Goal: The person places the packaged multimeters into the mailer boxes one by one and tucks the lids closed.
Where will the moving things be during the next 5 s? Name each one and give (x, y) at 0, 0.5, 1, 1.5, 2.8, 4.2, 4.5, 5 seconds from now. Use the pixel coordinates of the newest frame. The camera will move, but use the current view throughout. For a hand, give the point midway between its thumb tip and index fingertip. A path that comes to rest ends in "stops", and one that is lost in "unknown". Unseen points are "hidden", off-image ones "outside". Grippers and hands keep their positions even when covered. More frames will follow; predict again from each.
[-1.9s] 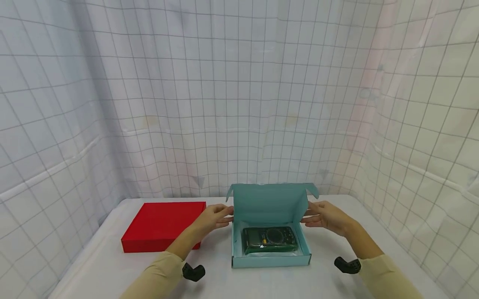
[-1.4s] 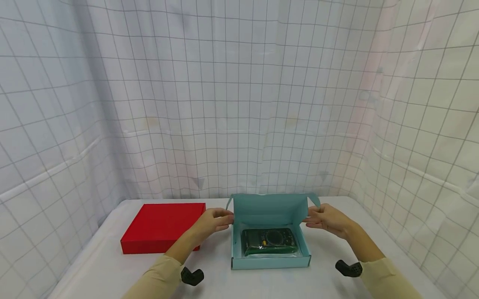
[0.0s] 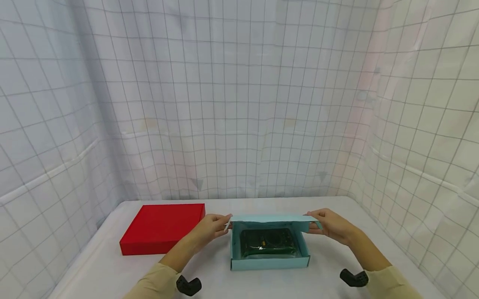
left hand: (225, 219) (225, 225) (225, 227) (225, 229) (226, 236) (224, 243) (219, 254) (222, 267)
right hand: (295, 219) (296, 225) (296, 228) (295, 230) (292, 238) (270, 251) stops

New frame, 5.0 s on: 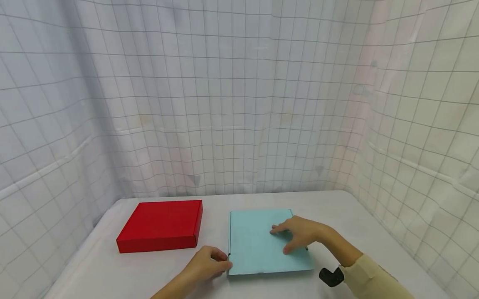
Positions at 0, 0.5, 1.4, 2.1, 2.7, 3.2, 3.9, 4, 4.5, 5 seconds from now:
left hand: (221, 262) (221, 263) (222, 265) (222, 255) (233, 245) (236, 251) stops
right hand: (269, 242) (268, 243) (269, 243) (269, 243) (273, 237) (284, 239) (300, 251) (301, 255) (302, 262) (303, 262)

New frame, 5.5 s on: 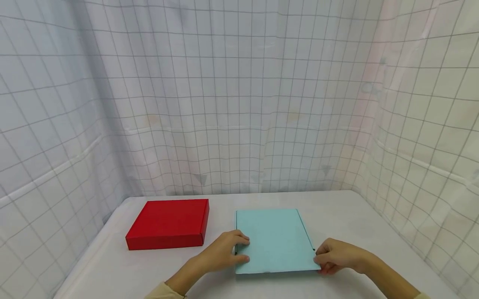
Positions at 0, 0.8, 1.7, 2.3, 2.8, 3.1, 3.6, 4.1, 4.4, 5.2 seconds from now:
right hand: (309, 263) (305, 256) (294, 251) (294, 251) (293, 250) (294, 251) (294, 250) (293, 250) (293, 250) (293, 242)

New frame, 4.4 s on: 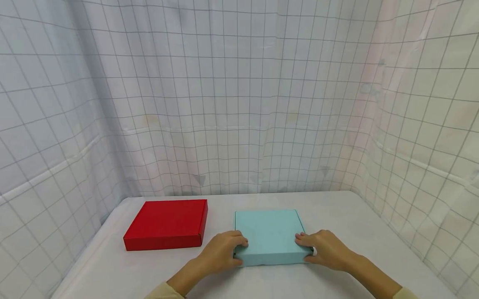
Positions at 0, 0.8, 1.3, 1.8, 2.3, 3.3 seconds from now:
light blue mailer box: (271, 238) (271, 237) (272, 237) (271, 237) (272, 235) (274, 224)
left hand: (239, 254) (238, 247) (229, 244) (229, 245) (231, 242) (236, 231)
right hand: (292, 250) (292, 242) (298, 241) (299, 241) (299, 238) (299, 226)

